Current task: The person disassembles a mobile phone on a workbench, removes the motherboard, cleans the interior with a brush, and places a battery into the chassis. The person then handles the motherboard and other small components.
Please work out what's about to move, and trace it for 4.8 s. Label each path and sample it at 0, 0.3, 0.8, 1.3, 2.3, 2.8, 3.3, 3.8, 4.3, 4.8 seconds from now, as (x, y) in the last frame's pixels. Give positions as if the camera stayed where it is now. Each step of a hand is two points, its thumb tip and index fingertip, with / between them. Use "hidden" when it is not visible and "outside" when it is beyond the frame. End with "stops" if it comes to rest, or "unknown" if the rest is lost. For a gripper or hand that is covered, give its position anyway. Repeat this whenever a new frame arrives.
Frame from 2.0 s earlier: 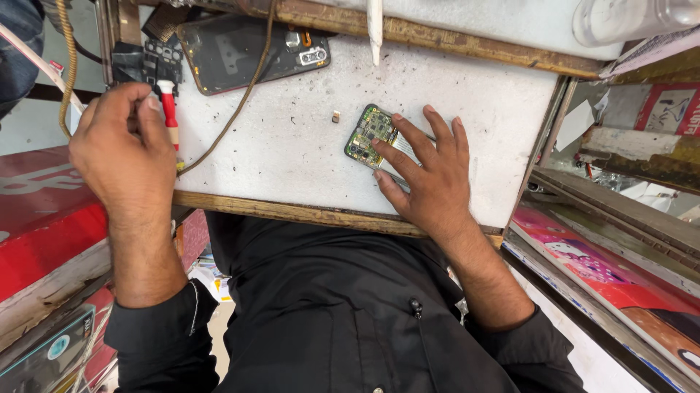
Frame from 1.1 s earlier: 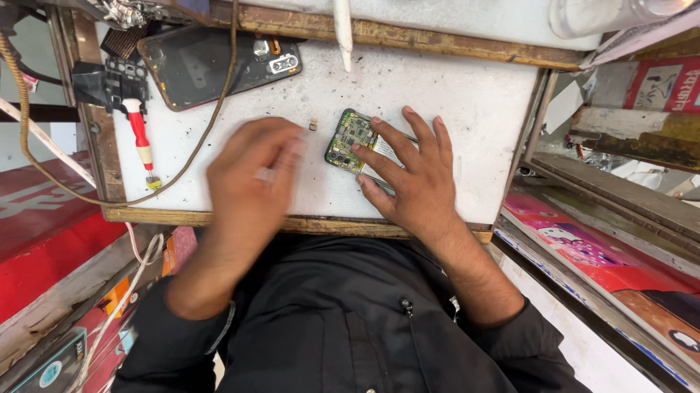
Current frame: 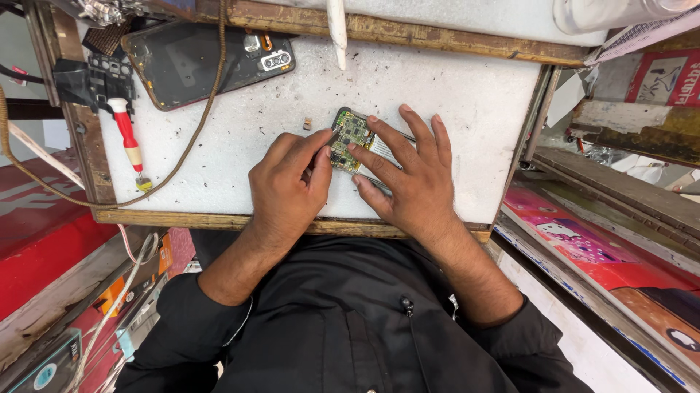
flat metal pry blade: (328, 140) (329, 140) (322, 141) (323, 139) (326, 135) (325, 143) (305, 194) (295, 197) (307, 173) (317, 151)
left hand: (327, 150)/(327, 132) (326, 151)/(326, 133) (323, 149)/(325, 130) (323, 147)/(324, 129) (325, 143)/(328, 127) (320, 147)/(327, 132) (296, 199)/(304, 181) (285, 199)/(289, 184) (299, 124)/(300, 107) (312, 169)/(328, 151)
right hand: (347, 174)/(345, 142) (349, 175)/(346, 145) (353, 179)/(350, 149) (353, 180)/(351, 152) (346, 189)/(340, 147) (347, 200)/(337, 155) (362, 218)/(366, 214) (328, 232)/(332, 224) (335, 231)/(333, 219) (369, 181)/(360, 159)

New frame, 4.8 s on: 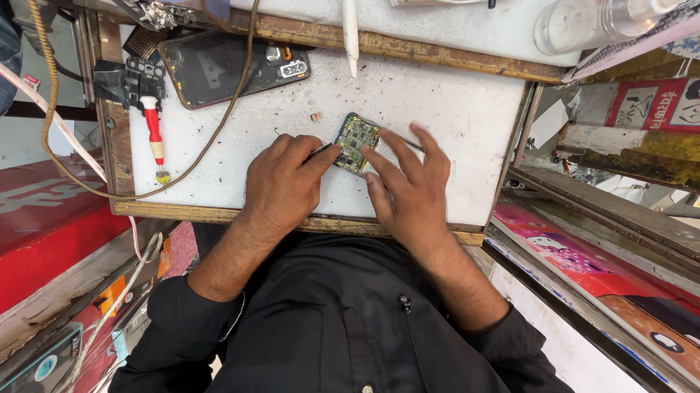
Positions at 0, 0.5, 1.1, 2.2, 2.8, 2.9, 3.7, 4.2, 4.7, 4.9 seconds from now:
flat metal pry blade: (325, 148) (319, 154) (324, 149) (317, 143) (323, 152) (324, 156) (330, 186) (331, 152) (336, 141) (336, 140)
open phone chassis with battery: (382, 155) (378, 154) (375, 154) (375, 157) (379, 149) (379, 151) (379, 187) (390, 153) stops
green phone motherboard: (354, 143) (351, 144) (350, 142) (350, 145) (351, 139) (350, 142) (355, 179) (364, 142) stops
left hand: (319, 166)/(335, 148) (314, 159)/(317, 142) (319, 155)/(322, 137) (315, 149)/(317, 131) (317, 160)/(318, 142) (317, 164)/(319, 149) (326, 191)/(327, 179) (322, 155)/(324, 138) (329, 141)/(334, 128) (326, 141)/(331, 129)
right hand: (372, 178)/(364, 156) (363, 169)/(356, 151) (374, 165)/(372, 134) (376, 147)/(377, 128) (361, 170)/(358, 141) (359, 170)/(358, 142) (358, 208)/(362, 178) (369, 171)/(374, 140) (365, 175)/(371, 143) (365, 176)/(371, 146)

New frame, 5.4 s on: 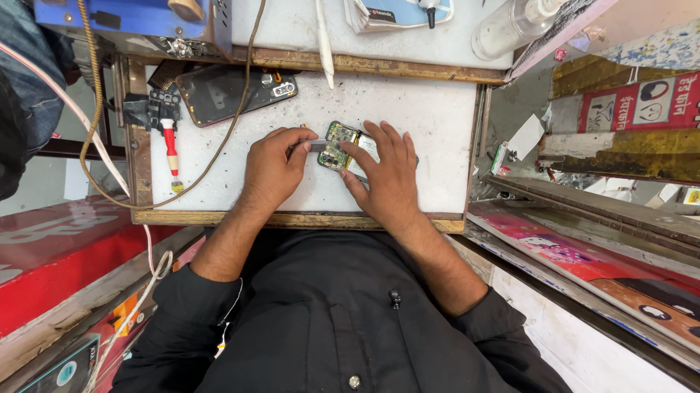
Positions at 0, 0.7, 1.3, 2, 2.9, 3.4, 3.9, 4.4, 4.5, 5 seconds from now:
flat metal pry blade: (316, 145) (306, 140) (313, 140) (317, 143) (317, 144) (317, 144) (308, 137) (308, 136) (309, 136) (271, 139)
left hand: (307, 145)/(311, 136) (297, 141)/(302, 131) (305, 143)/(306, 132) (308, 141)/(311, 132) (310, 144)/(313, 135) (309, 144)/(311, 135) (300, 137)/(304, 129) (299, 138)/(303, 129) (300, 137)/(303, 128) (266, 140)/(266, 129)
right hand: (344, 174)/(343, 147) (338, 175)/(325, 153) (352, 162)/(348, 135) (353, 161)/(348, 145) (340, 167)/(346, 132) (332, 175)/(341, 118) (339, 172)/(348, 122) (346, 165)/(345, 117) (348, 166)/(340, 129) (346, 162)/(341, 143)

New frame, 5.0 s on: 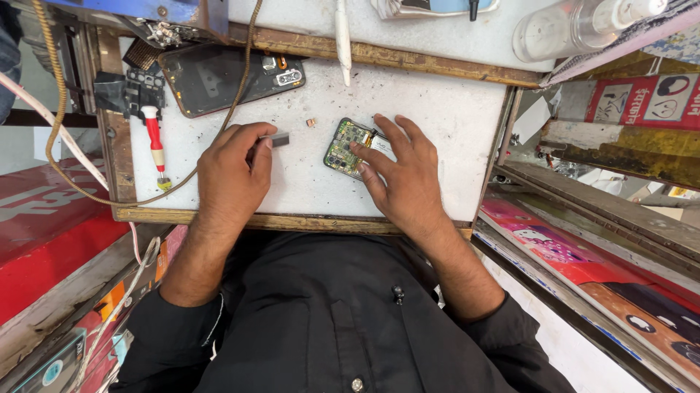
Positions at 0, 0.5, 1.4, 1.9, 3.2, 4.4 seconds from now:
flat metal pry blade: (277, 140) (301, 158) (341, 166) (342, 166) (341, 166) (324, 154)
left hand: (271, 141)/(271, 128) (304, 164)/(302, 147) (336, 173)/(338, 159) (338, 172)/(338, 160) (338, 171)/(339, 163) (326, 156)/(325, 143)

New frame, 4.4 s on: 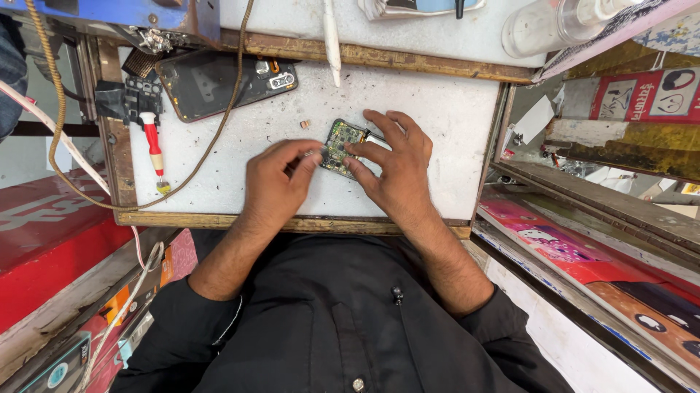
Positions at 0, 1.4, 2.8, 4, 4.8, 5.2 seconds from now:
flat metal pry blade: (317, 153) (324, 142) (321, 130) (256, 132) (226, 154) (226, 154)
left hand: (320, 156)/(319, 143) (330, 145)/(326, 133) (329, 132)/(324, 122) (248, 134)/(244, 124) (308, 129)/(305, 119) (305, 128)/(302, 117)
right hand: (346, 165)/(349, 150) (346, 165)/(350, 150) (346, 165)/(351, 150) (350, 164)/(352, 147) (393, 185)/(398, 163) (386, 179)/(388, 158)

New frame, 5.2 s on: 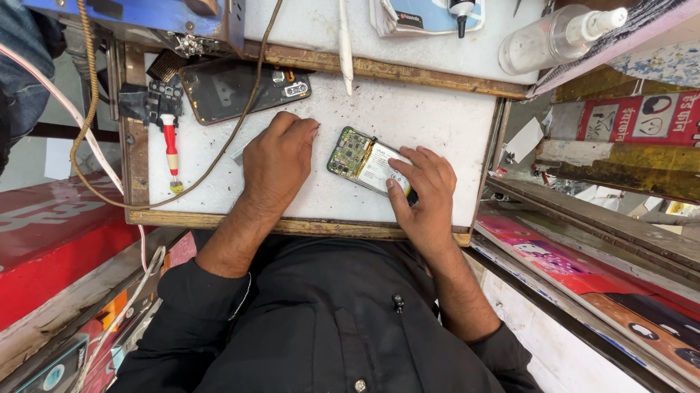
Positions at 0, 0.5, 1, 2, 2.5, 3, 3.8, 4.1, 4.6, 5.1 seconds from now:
green phone motherboard: (350, 153) (350, 153) (350, 153) (340, 158) (367, 162) (349, 152) (350, 151) (351, 151) (348, 151) (352, 129)
left hand: (316, 133)/(313, 123) (307, 133)/(299, 132) (295, 123)/(292, 118) (301, 132)/(300, 124) (350, 188)/(350, 170) (346, 166)/(342, 140) (349, 166)/(343, 146) (347, 164)/(343, 146) (347, 161)/(343, 145) (345, 146)/(345, 133)
right hand: (390, 183)/(392, 163) (388, 177)/(391, 156) (376, 148)/(377, 143) (353, 153)/(339, 145) (397, 172)/(377, 167) (371, 157)/(370, 140) (371, 155)/(371, 139) (370, 156)/(369, 143) (368, 155)/(367, 145) (370, 142)/(373, 137)

